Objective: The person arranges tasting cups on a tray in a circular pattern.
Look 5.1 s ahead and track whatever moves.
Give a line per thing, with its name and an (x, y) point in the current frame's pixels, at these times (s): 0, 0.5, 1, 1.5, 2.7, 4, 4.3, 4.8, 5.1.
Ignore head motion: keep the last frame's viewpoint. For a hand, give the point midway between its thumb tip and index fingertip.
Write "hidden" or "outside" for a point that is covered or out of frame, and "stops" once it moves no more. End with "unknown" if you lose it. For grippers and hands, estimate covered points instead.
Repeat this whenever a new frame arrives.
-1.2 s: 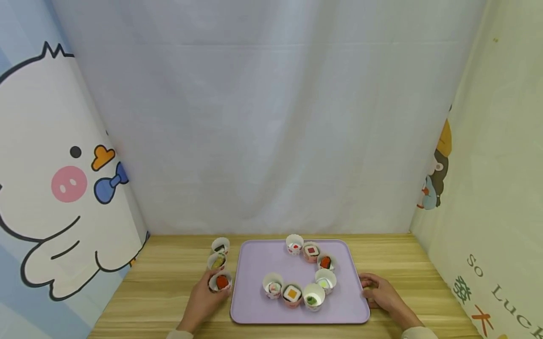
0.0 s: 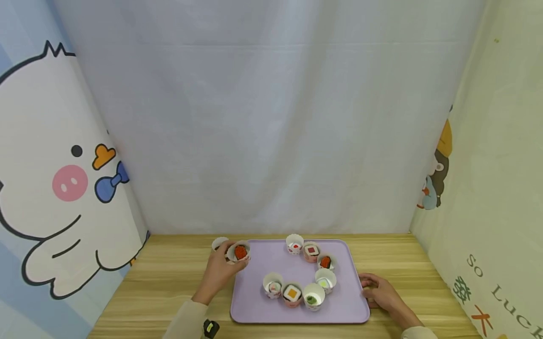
paper cup with red roe sushi: (239, 253) (258, 253) (267, 257) (268, 262) (270, 266) stops
left hand: (242, 247) (260, 246) (268, 251) (269, 255) (270, 257) (263, 251) (257, 246) (235, 241) (221, 243)

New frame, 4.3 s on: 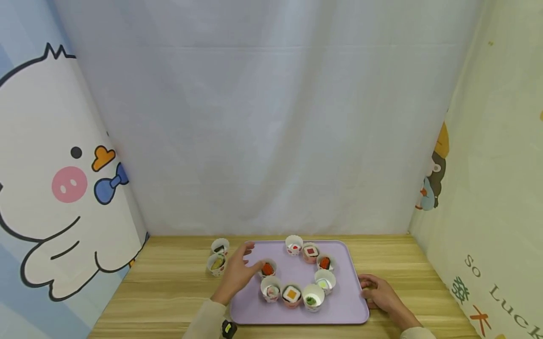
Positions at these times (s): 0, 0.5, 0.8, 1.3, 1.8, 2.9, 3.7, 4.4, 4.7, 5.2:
left hand: (257, 247) (235, 242) (220, 244) (211, 250) (212, 255) (218, 259) (222, 262) (225, 266) (226, 266) (229, 258)

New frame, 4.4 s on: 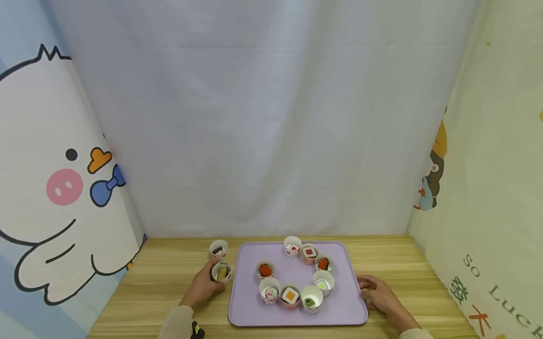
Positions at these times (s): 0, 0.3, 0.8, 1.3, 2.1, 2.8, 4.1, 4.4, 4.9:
paper cup with yellow sushi: (221, 272) (221, 272) (224, 266) (241, 251) (267, 245) (274, 250) (268, 255) stops
left hand: (223, 267) (224, 268) (227, 260) (243, 248) (267, 243) (273, 247) (269, 247) (267, 247) (263, 243)

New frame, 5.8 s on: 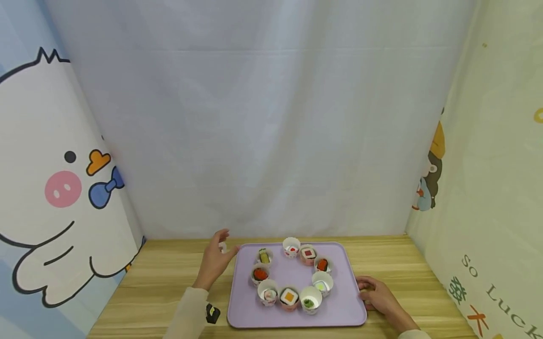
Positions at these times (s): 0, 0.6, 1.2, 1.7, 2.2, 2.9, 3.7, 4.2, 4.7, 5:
paper cup with dark-topped sushi: (221, 250) (221, 250) (217, 251) (221, 252) (220, 254) (229, 239) (259, 235) (273, 237) (276, 242) (276, 243)
left hand: (234, 234) (218, 240) (217, 243) (223, 247) (222, 248) (231, 233) (259, 230) (271, 232) (274, 236) (274, 237)

